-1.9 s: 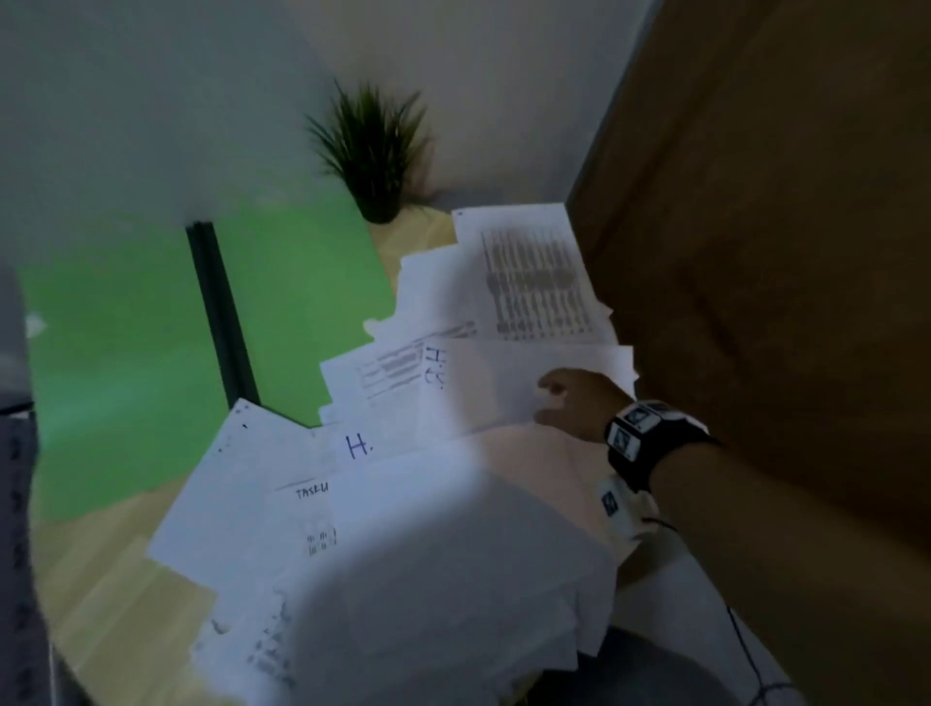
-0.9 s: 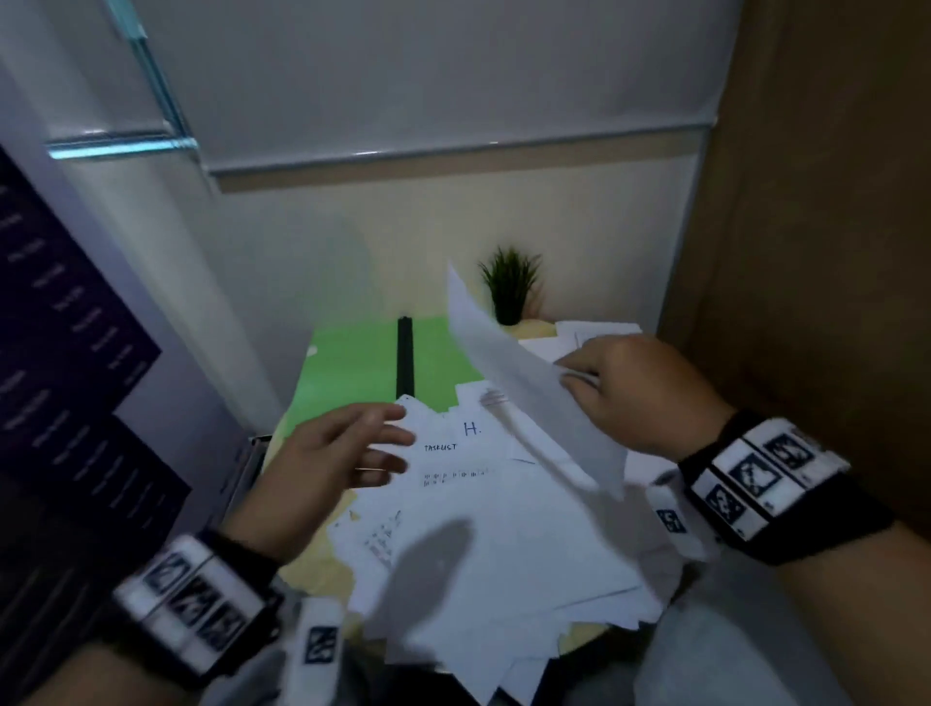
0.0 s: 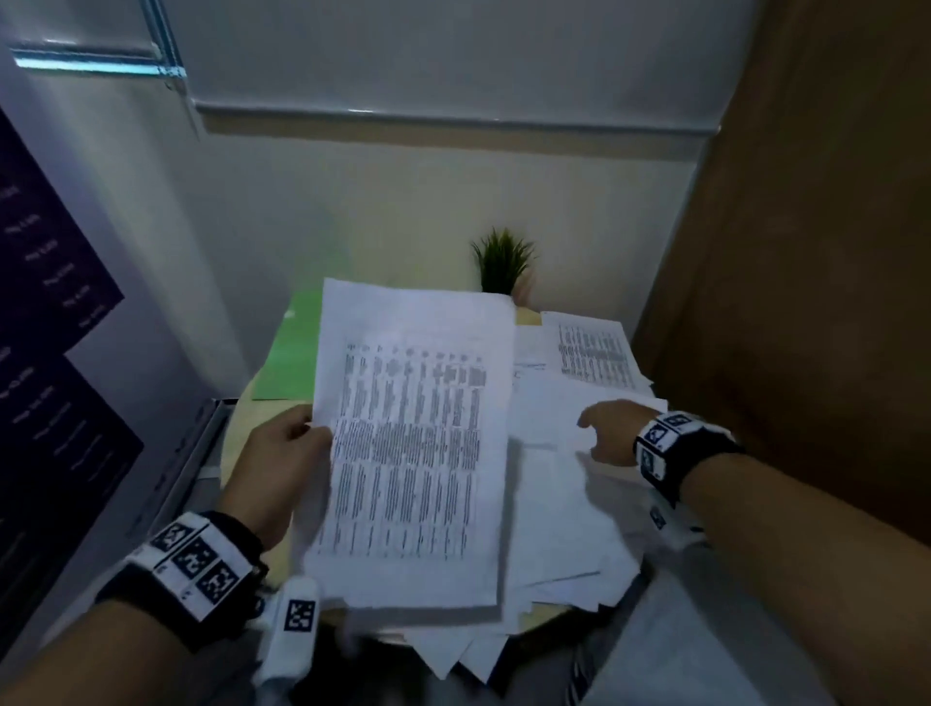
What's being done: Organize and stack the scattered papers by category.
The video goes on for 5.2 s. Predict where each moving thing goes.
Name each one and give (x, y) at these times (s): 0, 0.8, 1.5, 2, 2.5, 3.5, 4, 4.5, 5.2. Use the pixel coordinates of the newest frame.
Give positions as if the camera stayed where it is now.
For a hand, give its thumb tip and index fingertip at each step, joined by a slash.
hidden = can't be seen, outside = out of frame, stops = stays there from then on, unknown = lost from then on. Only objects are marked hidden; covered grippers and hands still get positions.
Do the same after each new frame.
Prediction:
printed table sheet: (407, 444) (384, 454) (385, 457) (381, 457) (354, 432) hidden hidden hidden hidden
sheet marked H.R. in blue: (575, 412) (583, 419) (584, 422) (591, 413) (451, 288) (328, 406) (322, 420) (358, 410) hidden
sheet marked H.R in blue: (550, 517) (550, 517) (550, 517) (550, 517) (550, 517) (550, 517) (437, 526) (345, 350) (379, 340)
left hand: (326, 433)/(350, 426) (325, 458)/(342, 441) (328, 467)/(345, 452) (323, 467)/(339, 450) (321, 444)/(338, 426) (270, 431)/(269, 411) (267, 436)/(273, 417) (310, 409)/(333, 395) (335, 360)/(344, 345)
right hand: (589, 444)/(582, 416) (578, 484)/(565, 433) (586, 481)/(568, 442) (583, 442)/(588, 440) (489, 283)/(472, 261) (409, 345)/(424, 350) (473, 464)/(476, 454) (371, 366)/(399, 392) (456, 354)/(450, 343)

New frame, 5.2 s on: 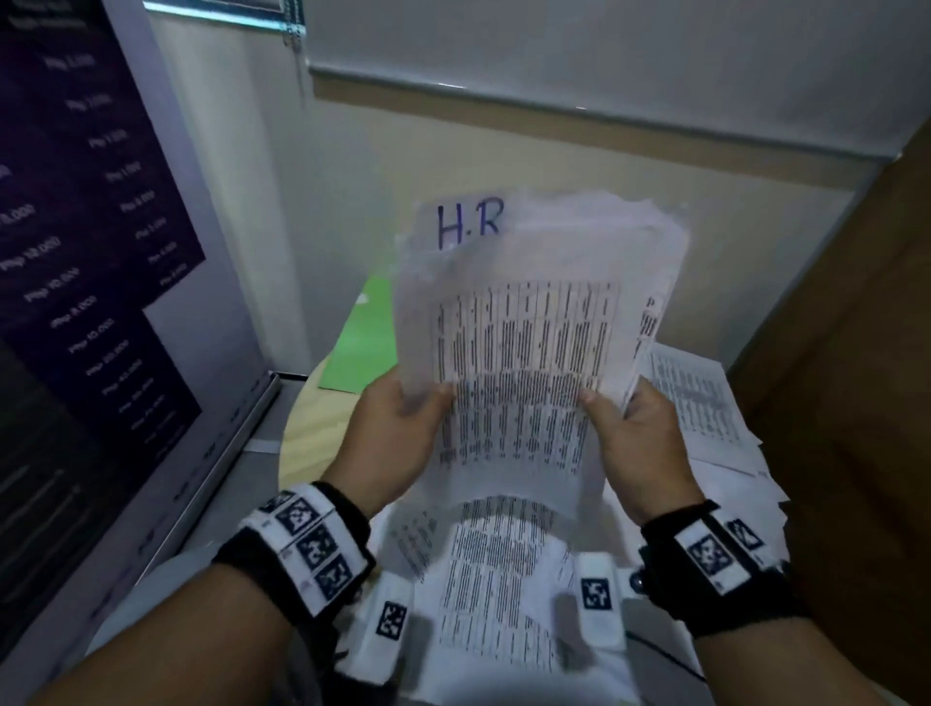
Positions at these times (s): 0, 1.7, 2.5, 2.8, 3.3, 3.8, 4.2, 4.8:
sheet marked H.R in blue: (524, 371) (369, 419) (347, 426) stops
printed table sheet: hidden (641, 515) (626, 534) (626, 506) (513, 422) (467, 451) (453, 479) hidden
sheet with red heading: hidden hidden hidden hidden (649, 526) (640, 539) (662, 529) (490, 502)
left hand: (447, 378)/(460, 361) (321, 415)/(311, 427) (446, 492)/(453, 492) (454, 482)/(462, 478) (500, 450)/(503, 458) (416, 437)/(420, 443) (394, 467)/(395, 473) (434, 492)/(435, 503)
right hand: (585, 390)/(579, 376) (581, 486)/(589, 461) (641, 527)/(714, 498) (699, 482)/(706, 492) (462, 512)/(454, 473) (572, 676)/(562, 552) (629, 535)/(612, 556) (496, 622)/(494, 555)

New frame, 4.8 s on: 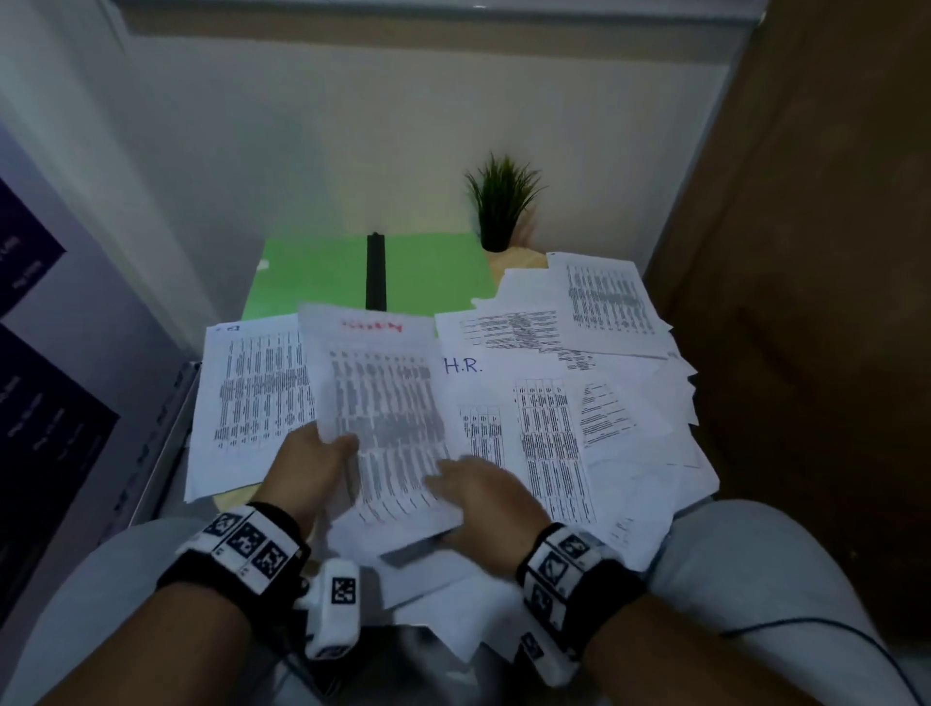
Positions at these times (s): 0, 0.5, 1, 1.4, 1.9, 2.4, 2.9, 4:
sheet with red heading: (386, 429) (314, 406) (319, 406) (343, 402) hidden hidden hidden hidden
sheet marked TASKLIST: (477, 444) (477, 444) (466, 447) (536, 364) (416, 426) (417, 349) (400, 341) (266, 358)
left hand: (350, 436)/(354, 446) (294, 423)/(299, 422) (299, 421)/(303, 418) (321, 416)/(316, 424) (319, 377)/(364, 389) (381, 387)/(374, 354) (349, 409)/(354, 396) (303, 414)/(313, 401)
right hand: (428, 536)/(421, 480) (473, 527)/(518, 421) (511, 456)/(510, 447) (598, 388)/(591, 385) (490, 435)/(490, 412) (511, 394)/(505, 365) (498, 442)/(496, 427) (556, 468)/(582, 431)

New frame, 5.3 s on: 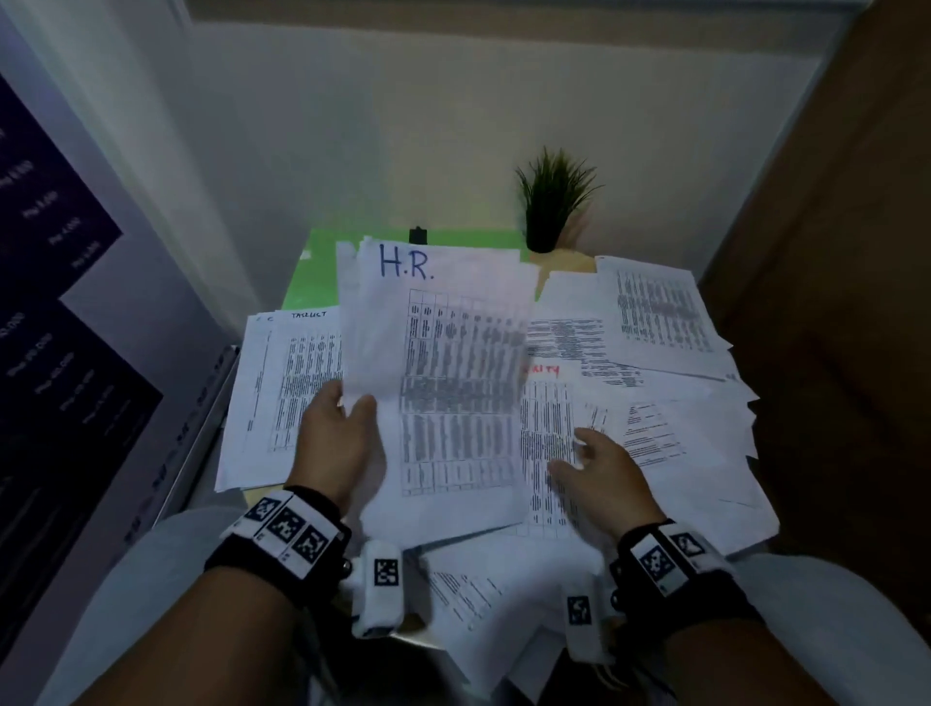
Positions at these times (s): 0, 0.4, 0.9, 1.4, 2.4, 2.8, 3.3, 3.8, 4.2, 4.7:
sheet marked H.R. in blue: (444, 393) (401, 399) (403, 398) (409, 407) (396, 372) (382, 300) (409, 271) hidden hidden hidden
sheet marked SECURITY in red: (545, 437) (545, 437) (529, 443) (521, 454) (480, 401) (528, 300) (489, 380) (340, 341) (313, 373) (319, 390)
left hand: (371, 395)/(374, 388) (317, 403)/(331, 393) (320, 407)/(335, 393) (324, 410)/(340, 399) (370, 385)/(386, 382) (400, 385)/(404, 373) (422, 437)/(418, 403) (277, 399)/(279, 375) (241, 421)/(247, 398) (341, 427)/(356, 417)
right hand: (548, 459)/(575, 430) (523, 501)/(594, 428) (529, 512)/(586, 420) (546, 514)/(604, 417) (537, 459)/(533, 422) (579, 406)/(597, 359) (543, 454)/(545, 410) (558, 479)/(554, 473) (586, 478)/(582, 478) (563, 480)/(619, 446)

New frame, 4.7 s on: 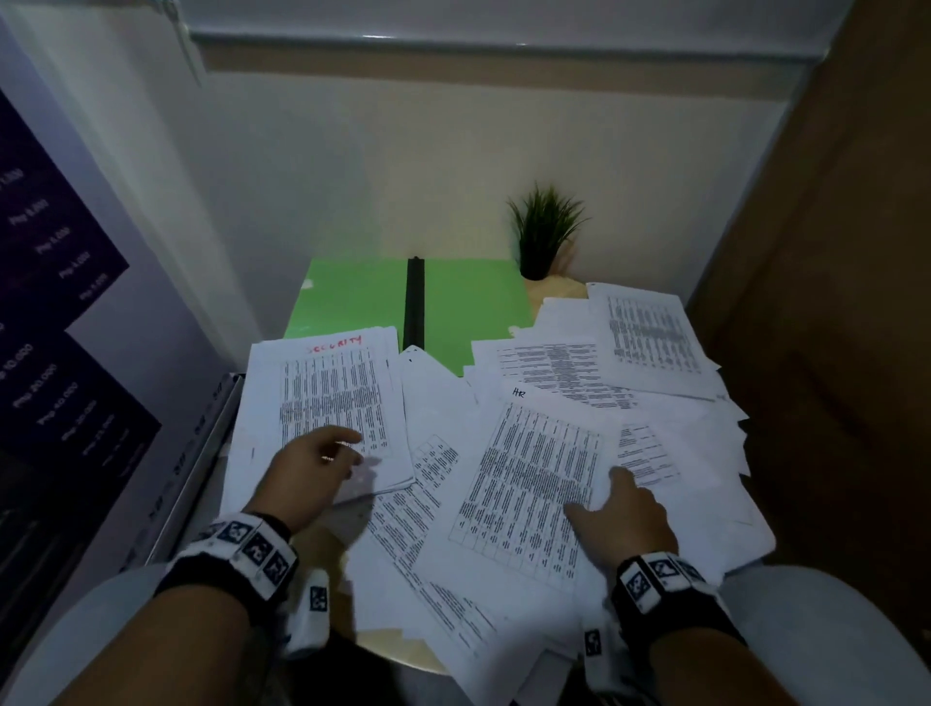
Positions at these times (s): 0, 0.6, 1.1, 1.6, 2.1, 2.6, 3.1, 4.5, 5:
sheet marked HR in black: (527, 488) (529, 431) (401, 431) (379, 416) (379, 400) (502, 394) (472, 416) (440, 463) hidden
printed table sheet: (647, 451) (647, 451) (647, 451) (647, 451) (598, 462) (527, 385) (525, 386) (538, 428) (419, 419)
left hand: (348, 452)/(363, 442) (430, 466)/(411, 421) (363, 452)/(363, 453) (338, 441)/(336, 447) (343, 436)/(347, 433) (504, 469)/(503, 444) (451, 460)/(454, 478) (421, 473)/(426, 473) (382, 448)/(391, 439)
right hand: (564, 501)/(617, 467) (582, 436)/(574, 419) (531, 506)/(546, 470) (509, 519)/(521, 493) (570, 449)/(571, 486) (556, 391)/(542, 387) (497, 451)/(510, 428) (548, 506)/(544, 509) (455, 523)/(471, 512)

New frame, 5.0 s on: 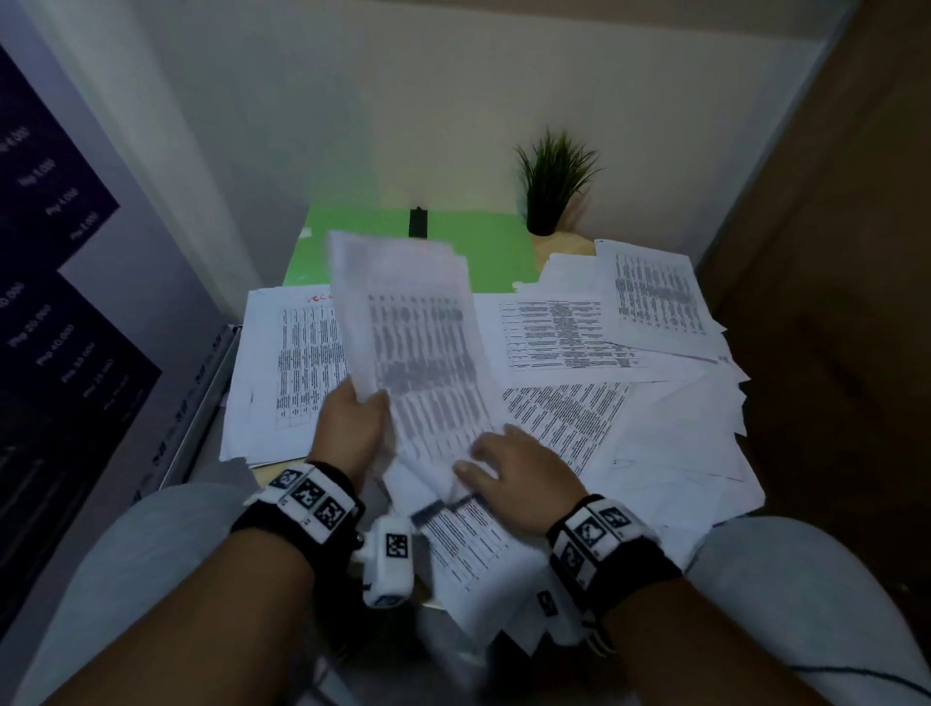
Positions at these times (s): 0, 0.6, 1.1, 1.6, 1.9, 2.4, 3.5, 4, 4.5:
printed table sheet: (419, 371) (347, 347) (336, 346) (381, 392) hidden hidden hidden hidden hidden
printed table sheet: (567, 419) (567, 419) (563, 423) (549, 364) (451, 406) (450, 405) (459, 322) (320, 340) (320, 343)
left hand: (382, 395)/(391, 386) (301, 363)/(310, 361) (291, 361)/(295, 354) (320, 396)/(322, 399) (388, 399)/(399, 422) (392, 434)/(399, 428) (388, 391)/(385, 370) (248, 382)/(255, 363) (390, 373)/(401, 368)
right hand: (454, 468)/(469, 460) (484, 506)/(504, 447) (524, 518)/(509, 446) (571, 375)/(553, 344) (503, 503)/(446, 493) (482, 466)/(499, 412) (520, 441)/(518, 436) (598, 419)/(595, 413) (507, 372)/(521, 329)

